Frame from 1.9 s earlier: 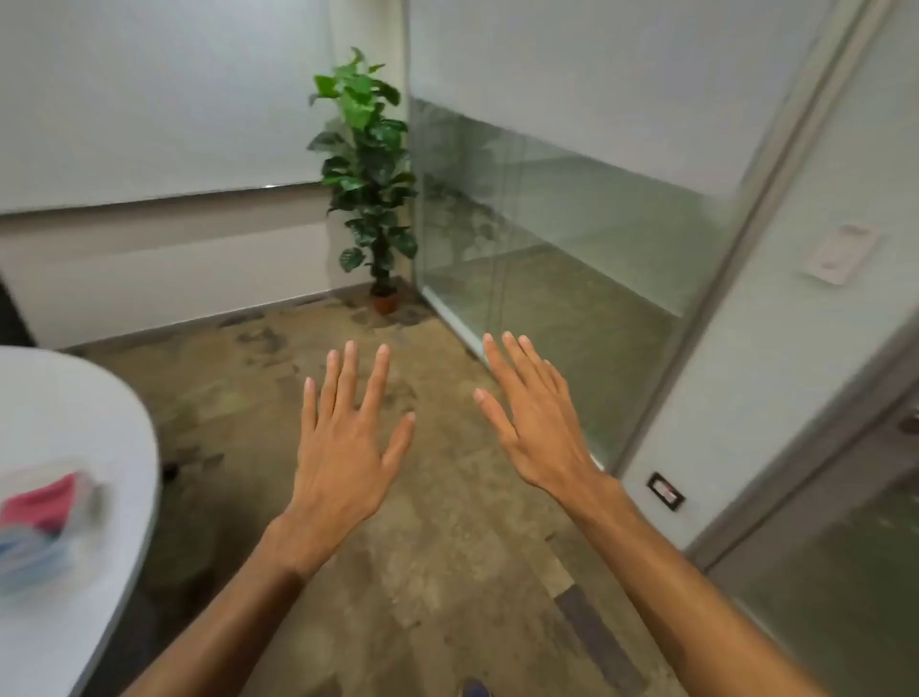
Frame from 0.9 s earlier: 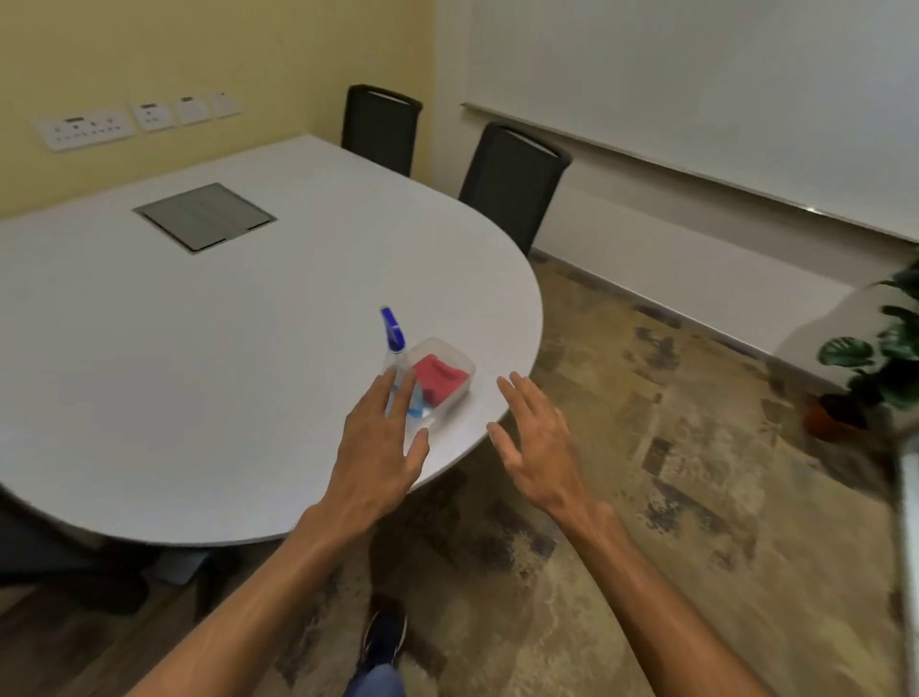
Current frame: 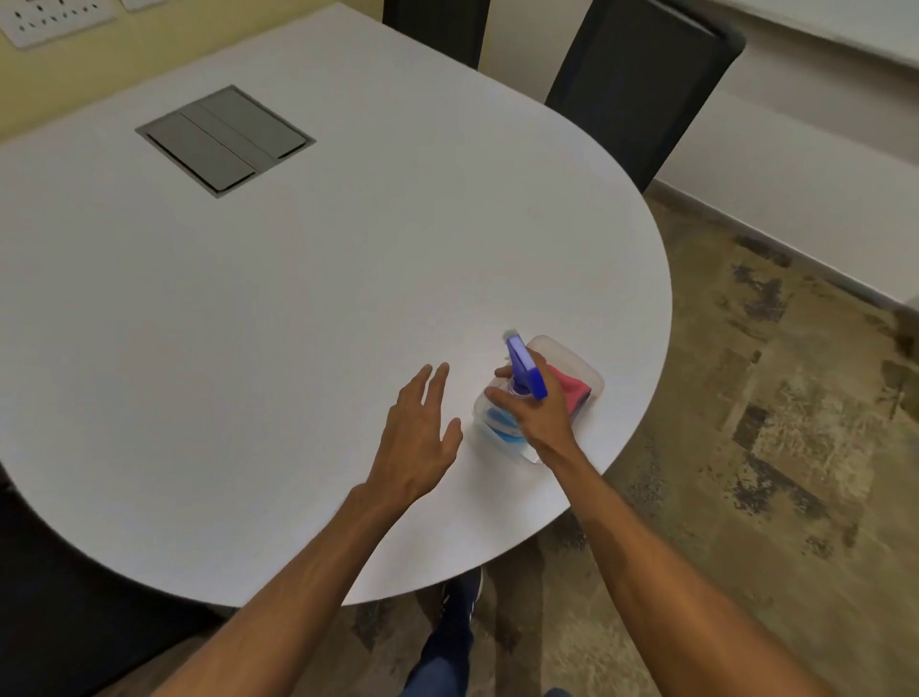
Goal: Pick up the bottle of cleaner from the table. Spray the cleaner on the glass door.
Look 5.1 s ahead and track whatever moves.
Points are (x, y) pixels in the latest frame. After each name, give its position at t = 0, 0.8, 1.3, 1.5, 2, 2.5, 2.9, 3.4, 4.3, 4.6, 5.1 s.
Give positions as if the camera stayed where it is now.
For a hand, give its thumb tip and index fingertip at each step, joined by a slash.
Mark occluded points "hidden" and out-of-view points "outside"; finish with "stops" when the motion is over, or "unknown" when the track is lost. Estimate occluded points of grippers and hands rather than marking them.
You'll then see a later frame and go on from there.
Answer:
spray bottle with blue nozzle: (511, 404) (567, 398) (701, 507) (799, 619) outside hidden hidden hidden hidden hidden hidden
left hand: (462, 415)/(441, 360) (539, 377)/(513, 306) (697, 501)/(703, 401) (812, 628)/(863, 520) outside unknown
right hand: (492, 389)/(512, 358) (560, 340)/(587, 314) (743, 476)/(770, 474) (902, 630)/outside unknown

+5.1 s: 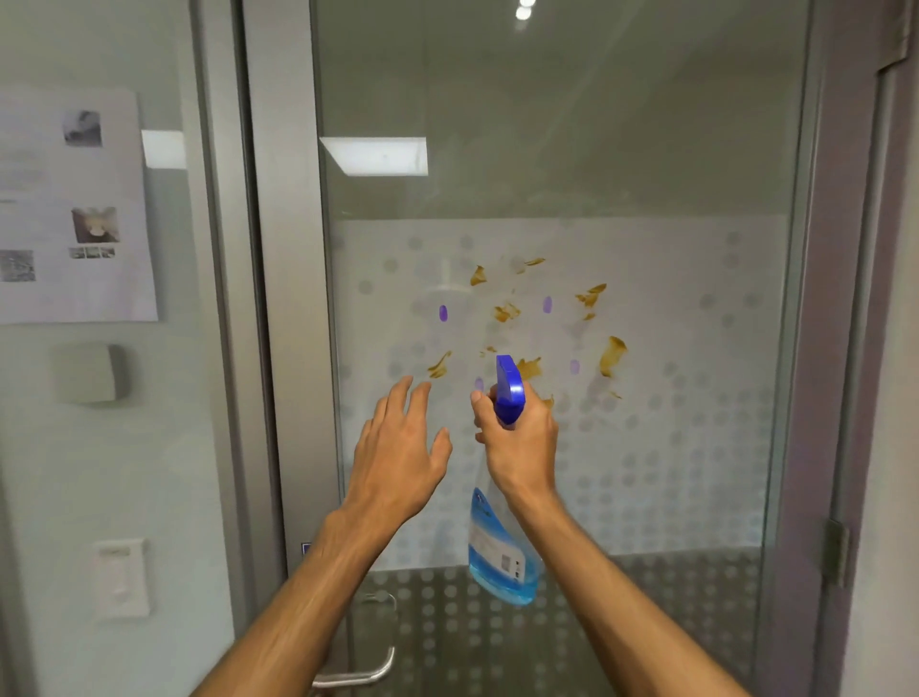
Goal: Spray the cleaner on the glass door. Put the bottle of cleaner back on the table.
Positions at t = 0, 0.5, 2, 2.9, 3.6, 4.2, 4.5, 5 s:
spray bottle with blue nozzle: (505, 499) (478, 513) (634, 506) (683, 550) outside hidden hidden hidden
left hand: (446, 424)/(423, 375) (412, 406)/(387, 351) (509, 408)/(484, 339) (568, 447)/(542, 370) outside/(393, 623) unknown
right hand: (477, 391)/(485, 398) (438, 404)/(448, 417) (601, 391)/(610, 401) (638, 448)/(648, 453) (511, 640)/(520, 645) unknown

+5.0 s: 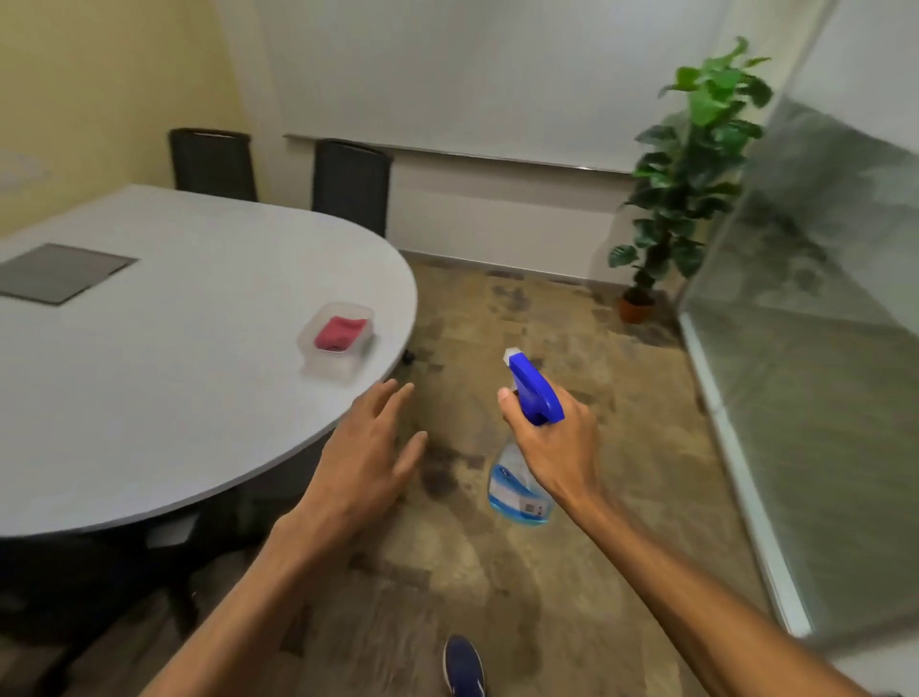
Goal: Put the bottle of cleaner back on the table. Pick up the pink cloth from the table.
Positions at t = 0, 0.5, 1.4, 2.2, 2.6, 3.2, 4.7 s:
spray bottle with blue nozzle: (524, 453) (420, 350) (276, 313) (250, 329) (256, 322) stops
pink cloth: (339, 333) (339, 333) (339, 333) (339, 333) (339, 333) (336, 328) (364, 281)
left hand: (422, 431)/(408, 380) (353, 351)/(325, 321) (252, 327)/(224, 308) (234, 335)/(200, 315) (257, 336)/(224, 323) (341, 329)/(302, 307) (351, 259)/(346, 260)
right hand: (506, 389)/(534, 422) (385, 322)/(405, 325) (257, 298)/(270, 292) (233, 325)/(242, 313) (248, 331)/(250, 309) (331, 331)/(334, 321) (362, 271)/(355, 254)

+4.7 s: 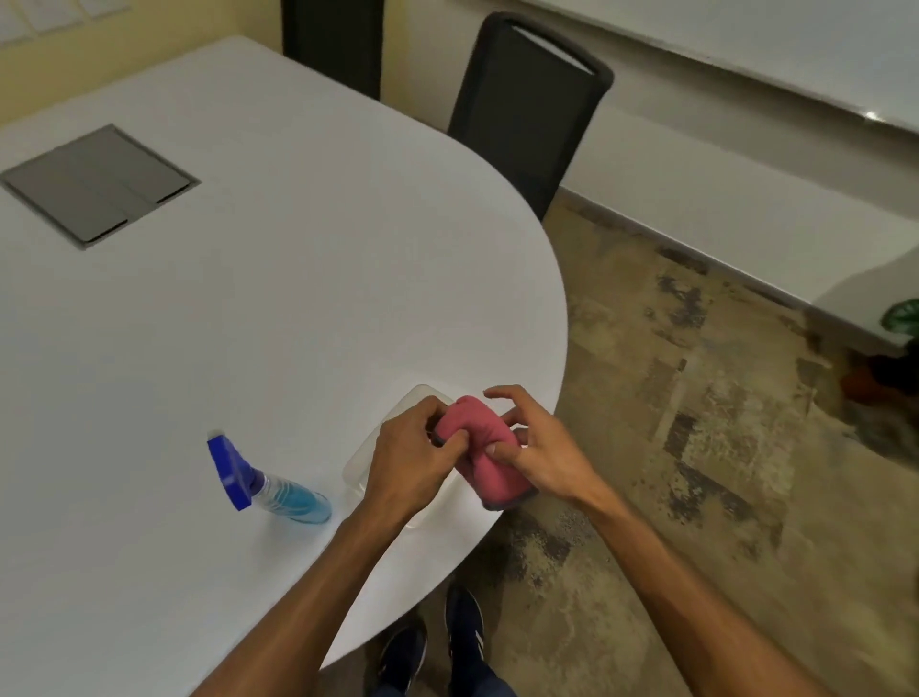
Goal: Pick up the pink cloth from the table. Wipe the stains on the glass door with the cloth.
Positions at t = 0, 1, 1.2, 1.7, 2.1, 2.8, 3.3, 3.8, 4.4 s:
pink cloth: (484, 451) (593, 593) (661, 683) outside hidden hidden hidden hidden hidden
left hand: (469, 426)/(458, 416) (543, 527)/(559, 541) (576, 607)/(595, 614) unknown
right hand: (486, 448)/(481, 395) (649, 671)/(688, 655) outside unknown

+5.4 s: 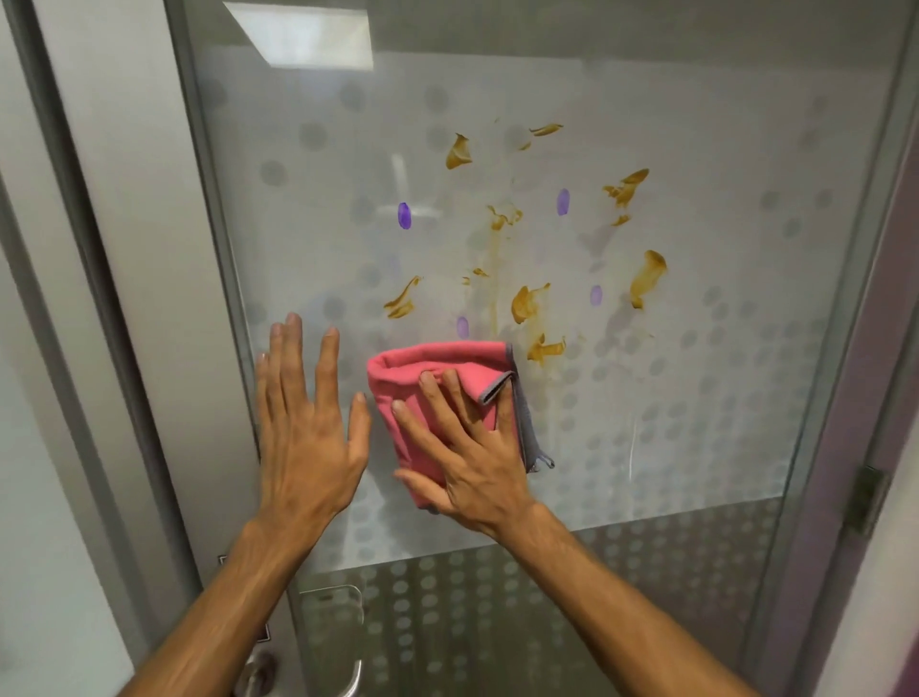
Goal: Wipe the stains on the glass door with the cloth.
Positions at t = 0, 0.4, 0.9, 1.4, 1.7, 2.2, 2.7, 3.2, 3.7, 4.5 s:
pink cloth: (448, 417) (462, 460) (648, 408) (594, 524) (664, 404) (603, 472) (544, 438) (480, 444) (435, 280) (461, 415)
left hand: (362, 396)/(326, 328) (402, 448)/(376, 386) (491, 486)/(470, 430) (507, 486)/(487, 435) (506, 487)/(486, 436) (492, 478)/(476, 431) (440, 441)/(417, 392) (362, 413)/(323, 352) (364, 378)/(335, 316) (356, 303)/(330, 234)
right hand: (405, 453)/(409, 394) (467, 494)/(443, 454) (608, 419)/(658, 372) (589, 561)/(573, 519) (634, 425)/(645, 378) (574, 510)/(572, 463) (550, 476)/(527, 437) (462, 474)/(446, 426) (391, 302)/(384, 239) (429, 447)/(424, 389)

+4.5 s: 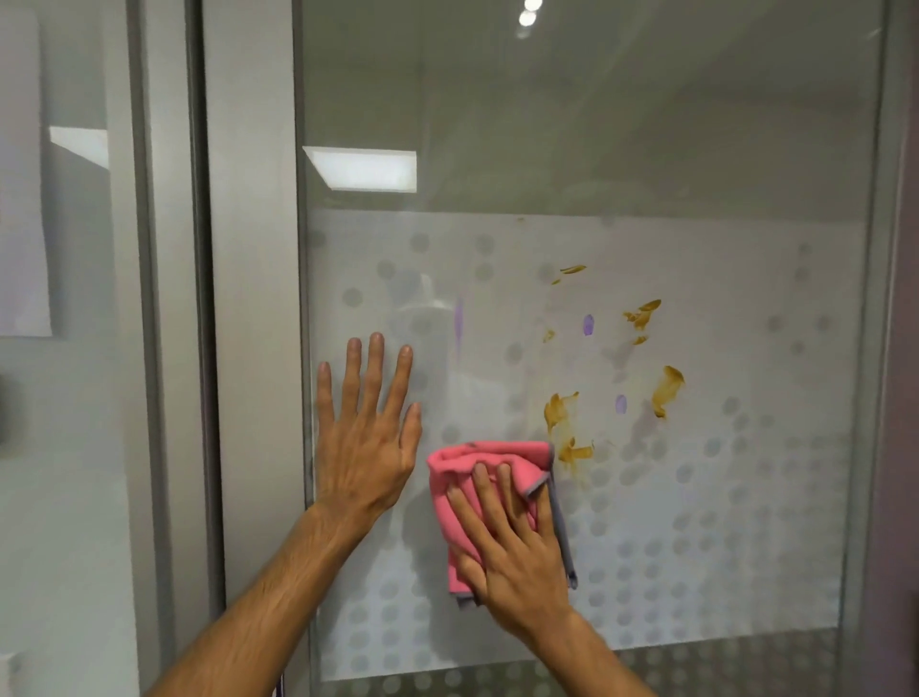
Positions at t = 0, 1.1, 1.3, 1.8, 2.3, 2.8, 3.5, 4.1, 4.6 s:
pink cloth: (495, 513) (514, 431) (505, 335) (558, 310) (559, 336) (588, 405) (618, 385) (689, 417) (672, 389)
left hand: (409, 404)/(394, 347) (409, 382)/(392, 326) (419, 364)/(400, 305) (453, 336)/(443, 276) (465, 344)/(453, 285) (469, 386)/(457, 328) (522, 412)/(514, 356) (559, 407)/(547, 351) (562, 410)/(553, 356)
right hand: (464, 544)/(462, 485) (471, 429)/(487, 373) (454, 336)/(470, 274) (525, 317)/(543, 263) (528, 338)/(530, 277) (559, 415)/(567, 361) (597, 387)/(585, 347) (653, 440)/(649, 393) (636, 401)/(629, 350)

